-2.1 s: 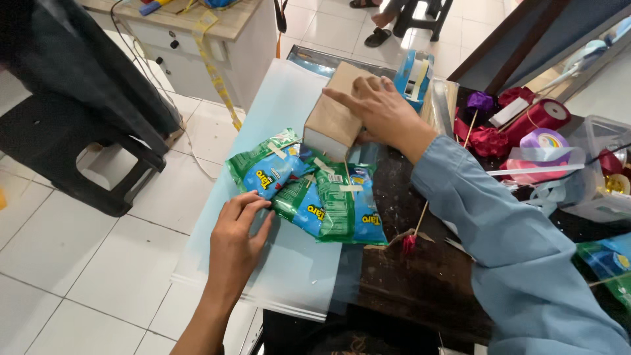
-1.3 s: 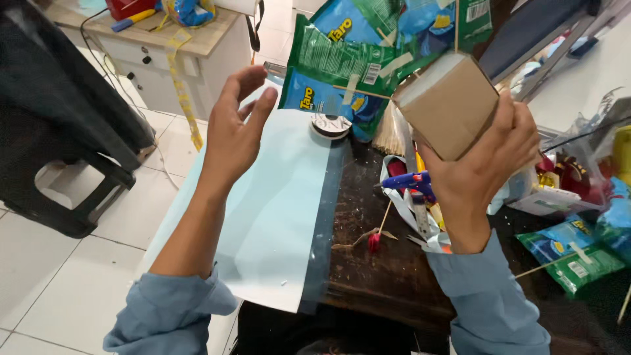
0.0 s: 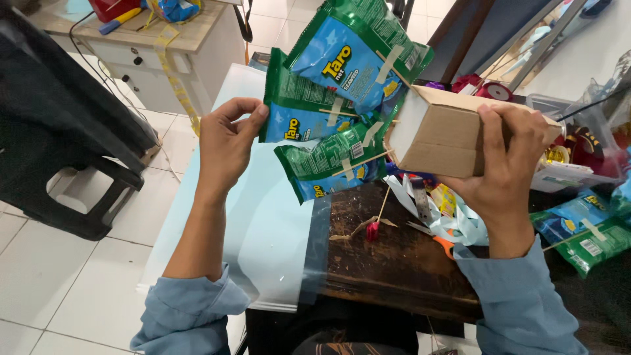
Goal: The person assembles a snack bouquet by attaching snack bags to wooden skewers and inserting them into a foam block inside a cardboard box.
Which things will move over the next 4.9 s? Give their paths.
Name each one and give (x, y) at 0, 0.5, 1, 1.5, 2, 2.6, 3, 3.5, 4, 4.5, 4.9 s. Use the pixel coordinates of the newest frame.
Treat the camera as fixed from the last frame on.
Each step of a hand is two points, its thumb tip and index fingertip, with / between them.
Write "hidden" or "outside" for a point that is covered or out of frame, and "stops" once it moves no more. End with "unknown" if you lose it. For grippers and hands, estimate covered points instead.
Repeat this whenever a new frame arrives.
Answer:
cardboard box with foam and snack bags: (463, 133) (449, 140) (445, 143) (447, 144) (451, 143) (453, 140) (453, 141) (364, 160) (306, 171) (315, 173) (315, 174)
left hand: (266, 106)/(268, 116) (291, 116)/(293, 113) (295, 119)/(296, 116) (295, 122)/(294, 118) (286, 116)/(297, 104) (285, 108)/(295, 105) (277, 108)/(293, 107) (352, 167)/(343, 143) (322, 176)/(278, 155) (273, 160)/(249, 136) (235, 141)/(236, 121)
right hand: (430, 153)/(485, 107) (422, 163)/(468, 118) (415, 165)/(465, 119) (415, 167)/(468, 122) (419, 164)/(471, 115) (424, 164)/(470, 110) (425, 164)/(473, 110) (373, 139)/(362, 142) (347, 154)/(336, 145) (326, 188)/(332, 147) (331, 187)/(333, 150)

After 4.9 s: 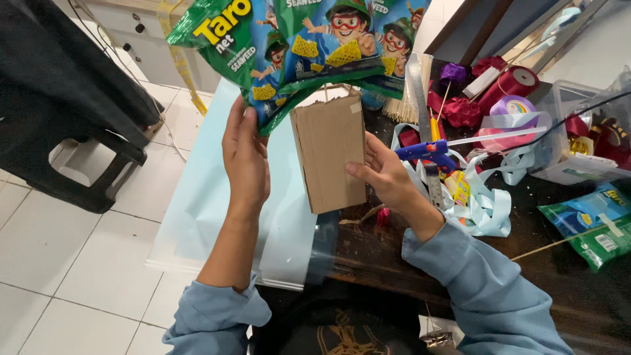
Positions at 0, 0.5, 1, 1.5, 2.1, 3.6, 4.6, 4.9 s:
cardboard box with foam and snack bags: (330, 154) (291, 147) (274, 172) (275, 170) (273, 169) (344, 128) (327, 161) (361, 178)
left hand: (250, 115)/(250, 94) (306, 141)/(265, 86) (294, 168)/(296, 136) (294, 167)/(298, 121) (295, 166)/(299, 121) (377, 166)/(295, 118) (329, 170)/(292, 149) (363, 189)/(326, 158)
right hand: (346, 169)/(350, 129) (406, 121)/(418, 162) (411, 106)/(406, 72) (402, 108)/(390, 79) (399, 106)/(390, 75) (383, 167)/(380, 127) (364, 169)/(365, 154) (427, 179)/(426, 176)

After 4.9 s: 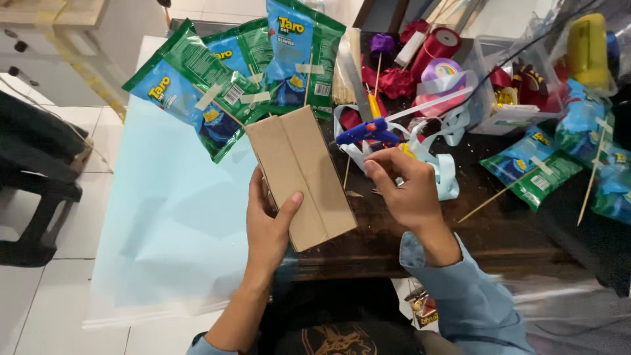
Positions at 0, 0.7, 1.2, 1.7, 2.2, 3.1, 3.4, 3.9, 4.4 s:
cardboard box with foam and snack bags: (301, 177) (413, 204) (352, 206) (284, 198) (283, 201) (284, 199) (284, 199) (284, 198) (272, 191)
Taro snack bag on a skewer: (530, 167) (508, 148) (572, 121) (358, 15) (169, 34) (171, 24) (171, 17) (189, 31) (175, 32)
left hand: (302, 190)/(261, 163) (413, 231)/(371, 171) (355, 228)/(301, 176) (285, 221)/(234, 180) (286, 223)/(232, 181) (287, 223)/(233, 181) (292, 228)/(232, 182) (289, 222)/(229, 179) (274, 214)/(214, 178)
right hand: (365, 164)/(364, 161) (453, 178)/(460, 184) (494, 178)/(484, 187) (359, 70)/(348, 85) (218, 77)/(225, 95) (216, 80)/(232, 109) (226, 89)/(238, 98) (234, 106)/(250, 112) (256, 104)/(254, 100)

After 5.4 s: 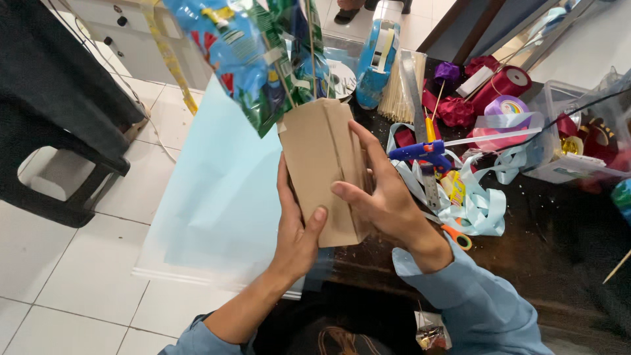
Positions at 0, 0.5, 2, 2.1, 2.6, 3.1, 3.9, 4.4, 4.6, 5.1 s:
cardboard box with foam and snack bags: (323, 173) (359, 188) (340, 140) (341, 139) (348, 134) stops
Taro snack bag on a skewer: (301, 25) hidden (211, 200) (210, 202) (205, 215) (213, 214) (209, 214) stops
left hand: (326, 205)/(282, 153) (374, 248)/(351, 184) (199, 204)/(165, 177) (199, 208)/(133, 172) (288, 224)/(260, 171) (296, 221)/(267, 170) (297, 222)/(257, 166) stops
right hand: (335, 191)/(351, 122) (396, 174)/(365, 140) (371, 166)/(322, 122) (371, 166)/(322, 123) (367, 165)/(316, 128) (391, 61)/(395, 65) (394, 69)/(397, 76) (252, 137)/(238, 127) (248, 145)/(242, 136) (258, 154)/(261, 121)

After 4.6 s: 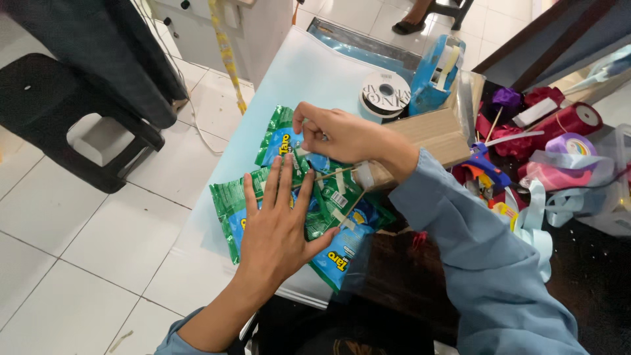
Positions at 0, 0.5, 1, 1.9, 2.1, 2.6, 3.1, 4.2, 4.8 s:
left hand: (340, 228)/(312, 168) (338, 226)/(310, 169) (339, 228)/(312, 169) (339, 227)/(312, 168) (342, 234)/(311, 167) (342, 231)/(310, 169) (343, 231)/(310, 169) (344, 236)/(302, 169) (338, 247)/(304, 169)
right hand: (302, 143)/(298, 133) (306, 152)/(314, 120) (458, 63)/(466, 69) (448, 99)/(463, 103) (417, 96)/(426, 95) (327, 205)/(322, 190) (326, 210)/(332, 182) (330, 153)/(298, 155) (382, 188)/(364, 117)

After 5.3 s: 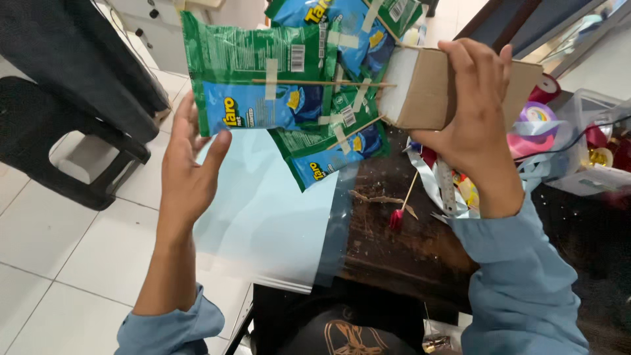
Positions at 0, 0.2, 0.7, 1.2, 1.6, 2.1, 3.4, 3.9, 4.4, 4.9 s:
cardboard box with foam and snack bags: (456, 91) (464, 92) (459, 90) (416, 113) (337, 160) (265, 150) (485, 207) (483, 227) (397, 214) (381, 210)
Taro snack bag on a skewer: (258, 77) (272, 75) (266, 67) outside (377, 11) (475, 33) (513, 56) (539, 43) (372, 25) (371, 24)
Taro snack bag on a skewer: hidden hidden hidden hidden outside outside outside outside outside (530, 24)
left hand: (225, 132)/(191, 90) (230, 115)/(231, 116) (213, 123)/(215, 128) (354, 196)/(348, 157) (362, 141)/(298, 113) (293, 162)/(264, 105) (446, 179)/(442, 165) (467, 243)/(450, 167) (383, 227)/(364, 170) (377, 231)/(346, 159)
right hand: (407, 124)/(441, 48) (409, 123)/(448, 52) (404, 120)/(450, 46) (383, 121)/(447, 61) (401, 102)/(382, 101) (513, 55)/(511, 41) (481, 228)/(508, 194) outside/(629, 266) outside/(617, 225) (497, 93)/(469, 103)

